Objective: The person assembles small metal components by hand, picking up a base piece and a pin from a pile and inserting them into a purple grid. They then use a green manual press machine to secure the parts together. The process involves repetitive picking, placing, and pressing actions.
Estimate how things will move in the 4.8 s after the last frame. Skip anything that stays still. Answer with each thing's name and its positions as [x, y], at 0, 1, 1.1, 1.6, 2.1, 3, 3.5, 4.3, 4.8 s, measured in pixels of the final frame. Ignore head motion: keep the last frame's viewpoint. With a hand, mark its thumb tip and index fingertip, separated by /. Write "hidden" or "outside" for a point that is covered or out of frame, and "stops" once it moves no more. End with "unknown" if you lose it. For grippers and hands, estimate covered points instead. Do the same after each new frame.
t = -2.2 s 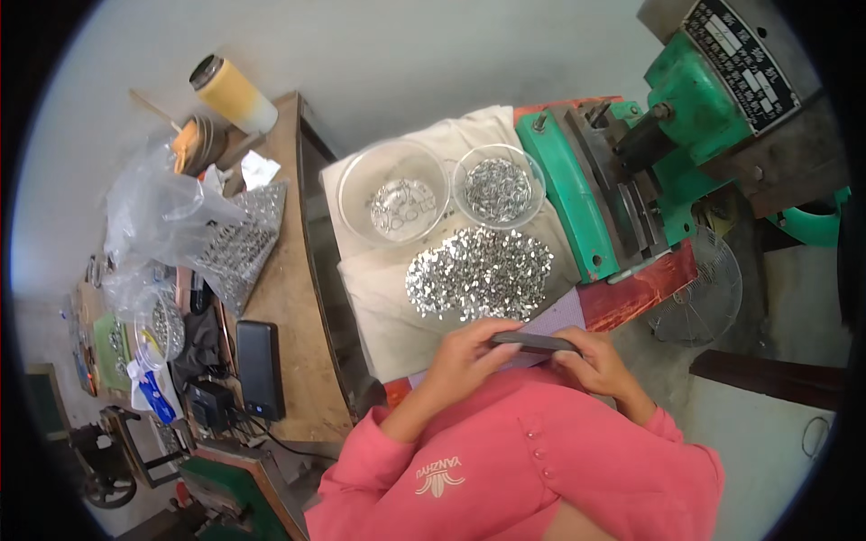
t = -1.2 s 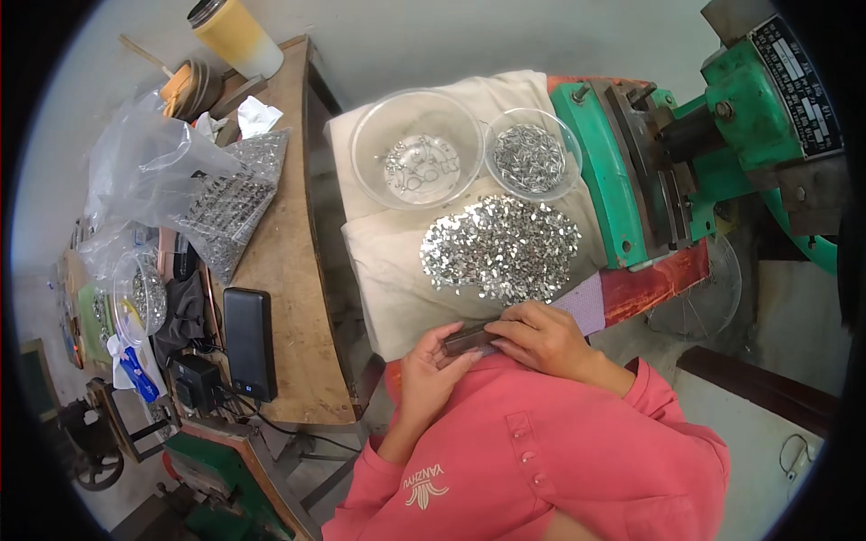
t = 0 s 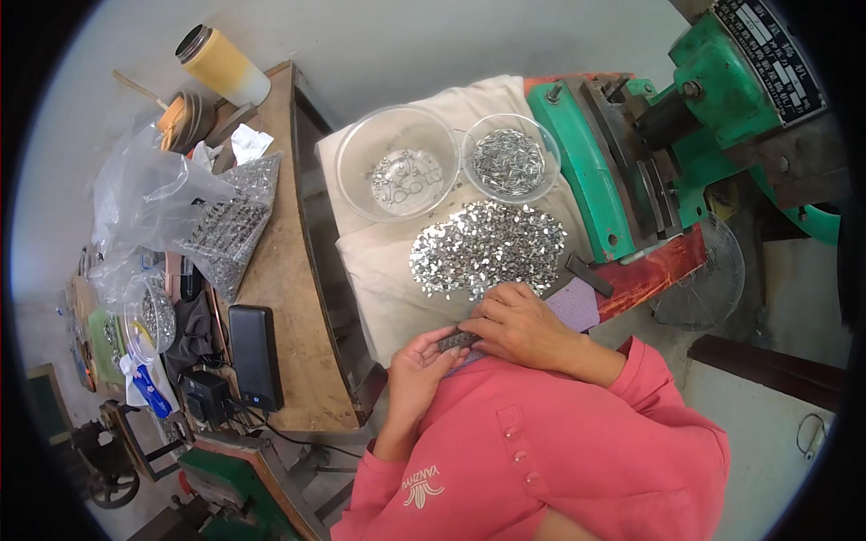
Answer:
dark slotted metal jig bar: [461, 339] [392, 207] [381, 172] [376, 162] [366, 213] [483, 351] [485, 342] [478, 343] [478, 343]
left hand: [452, 347]/[453, 326] [360, 235]/[383, 221] [364, 204]/[371, 184] [361, 199]/[358, 176] [344, 246]/[367, 232] [463, 351]/[483, 354] [429, 335]/[428, 332] [448, 307]/[441, 304] [439, 306]/[433, 304]
right hand: [479, 346]/[466, 326] [536, 303]/[533, 282] [537, 308]/[535, 290] [489, 334]/[480, 329] [474, 338]/[470, 329] [512, 353]/[496, 334] [511, 343]/[503, 327] [473, 291]/[469, 282] [481, 315]/[481, 306]

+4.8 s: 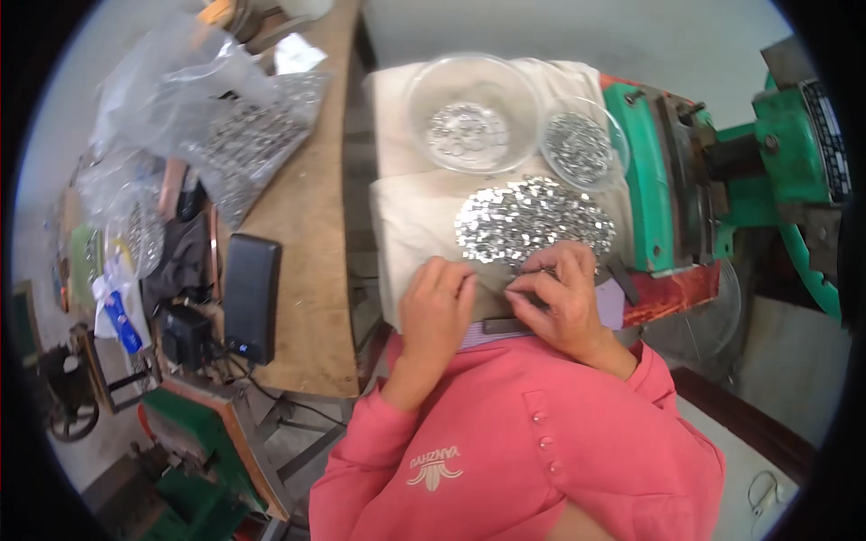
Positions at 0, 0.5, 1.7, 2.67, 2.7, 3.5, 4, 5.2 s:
left hand: [471, 277]/[467, 273] [480, 330]/[478, 324] [489, 340]/[482, 321] [490, 342]/[485, 328] [490, 342]/[486, 327] [492, 342]/[488, 323] [499, 339]/[494, 324] [468, 305]/[466, 299]
right hand: [516, 296]/[521, 287] [515, 310]/[515, 300] [490, 287]/[493, 283] [503, 281]/[506, 277] [503, 281]/[506, 277] [524, 298]/[521, 290] [513, 299]/[513, 293] [511, 290]/[516, 283]

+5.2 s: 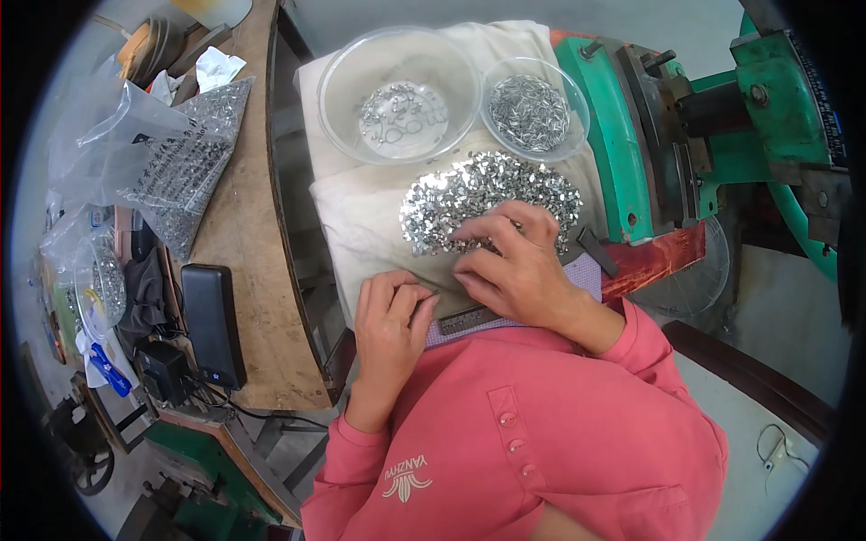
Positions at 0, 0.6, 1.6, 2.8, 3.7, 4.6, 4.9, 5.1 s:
left hand: [427, 299]/[423, 295] [416, 302]/[420, 289] [426, 303]/[430, 289] [465, 327]/[458, 318] [459, 333]/[449, 317] [477, 322]/[469, 314] [476, 326]/[466, 316] [475, 329]/[464, 313]
right hand: [470, 278]/[473, 271] [490, 279]/[490, 272] [482, 271]/[482, 263] [468, 292]/[471, 286] [478, 266]/[481, 263] [485, 279]/[482, 273] [482, 279]/[484, 275] [489, 292]/[493, 287]

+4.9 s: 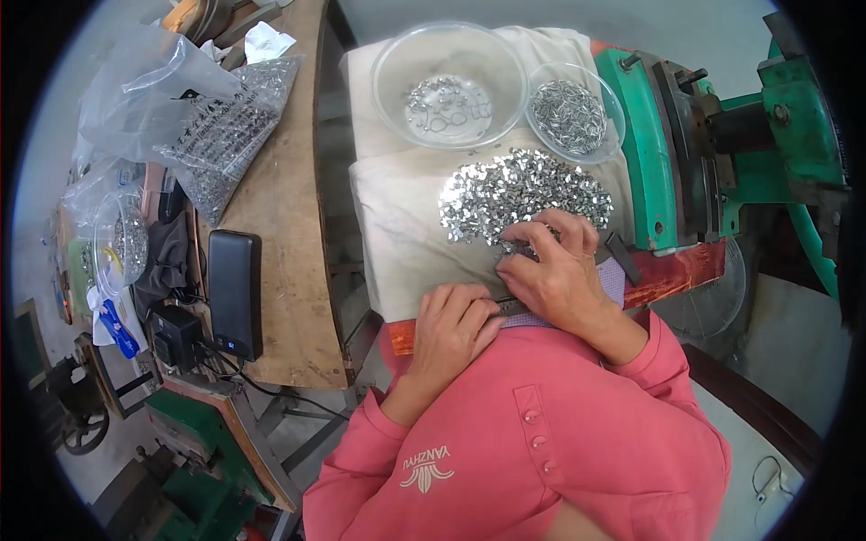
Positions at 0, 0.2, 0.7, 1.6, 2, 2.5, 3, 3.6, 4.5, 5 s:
left hand: [500, 321]/[492, 308] [499, 324]/[490, 306] [494, 324]/[487, 304] [495, 319]/[493, 311] [502, 320]/[497, 307] [497, 322]/[490, 308] [495, 321]/[490, 311] [492, 310]/[493, 306] [466, 284]/[469, 275] [468, 285]/[467, 279]
right hand: [511, 274]/[514, 269] [518, 287]/[522, 281] [519, 283]/[517, 274] [525, 302]/[525, 294] [519, 276]/[525, 269] [525, 310]/[527, 307] [535, 282]/[535, 272] [516, 268]/[521, 265] [510, 264]/[507, 261] [535, 290]/[537, 284]

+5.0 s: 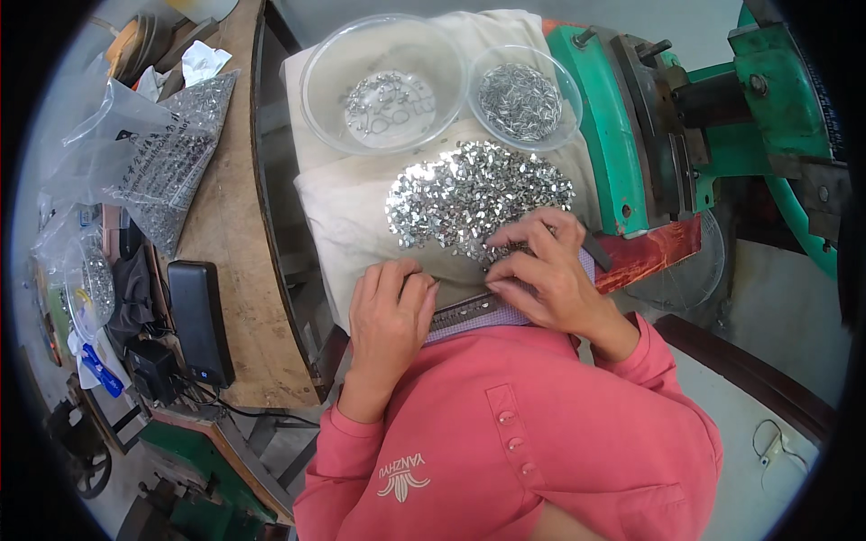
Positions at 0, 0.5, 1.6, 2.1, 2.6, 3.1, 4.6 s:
dark slotted metal jig bar: [464, 311] [464, 311] [464, 311] [464, 311] [464, 311] [447, 318] [456, 298]
left hand: [429, 288]/[426, 282] [466, 319]/[462, 313] [466, 320]/[461, 309] [462, 323]/[453, 310] [449, 331]/[437, 317] [433, 339]/[437, 318] [412, 327]/[408, 307]
right hand: [499, 287]/[500, 281] [501, 309]/[501, 303] [510, 312]/[508, 301] [503, 313]/[498, 300] [501, 315]/[498, 298] [499, 317]/[495, 298] [495, 306]/[501, 288]

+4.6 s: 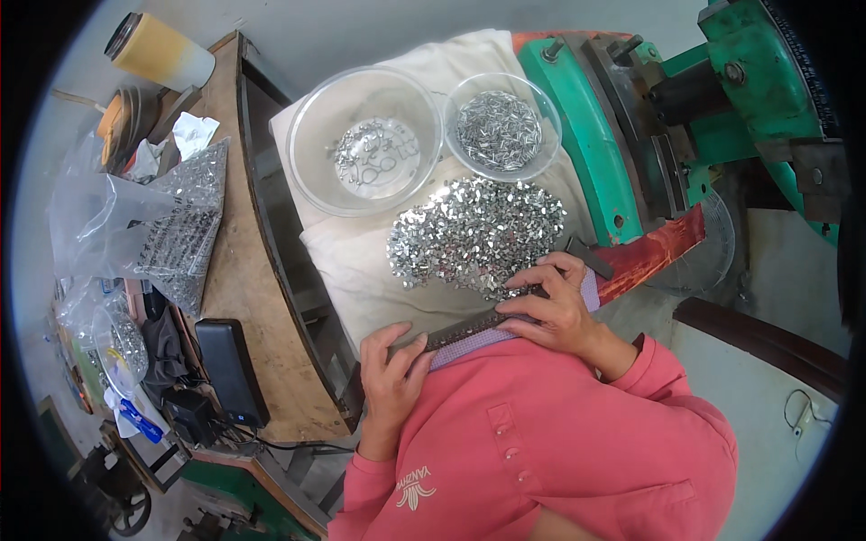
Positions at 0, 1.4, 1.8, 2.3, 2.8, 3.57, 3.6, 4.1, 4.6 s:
dark slotted metal jig bar: [460, 330] [466, 330] [457, 331] [467, 346] stops
left hand: [428, 355]/[421, 338] [443, 358]/[452, 336] [452, 351]/[449, 320] [469, 334]/[452, 298] [493, 322]/[484, 284] [529, 191]/[532, 159] [528, 176]/[531, 142] [527, 126]/[524, 106] [529, 112]/[526, 114]
right hand: [504, 327]/[506, 310] [509, 316]/[504, 305] [525, 161]/[520, 133] [490, 128]/[486, 110] [489, 124]/[493, 112] [516, 116]/[515, 114] [517, 114]/[516, 114] [539, 104]/[537, 105] [544, 99]/[536, 108]

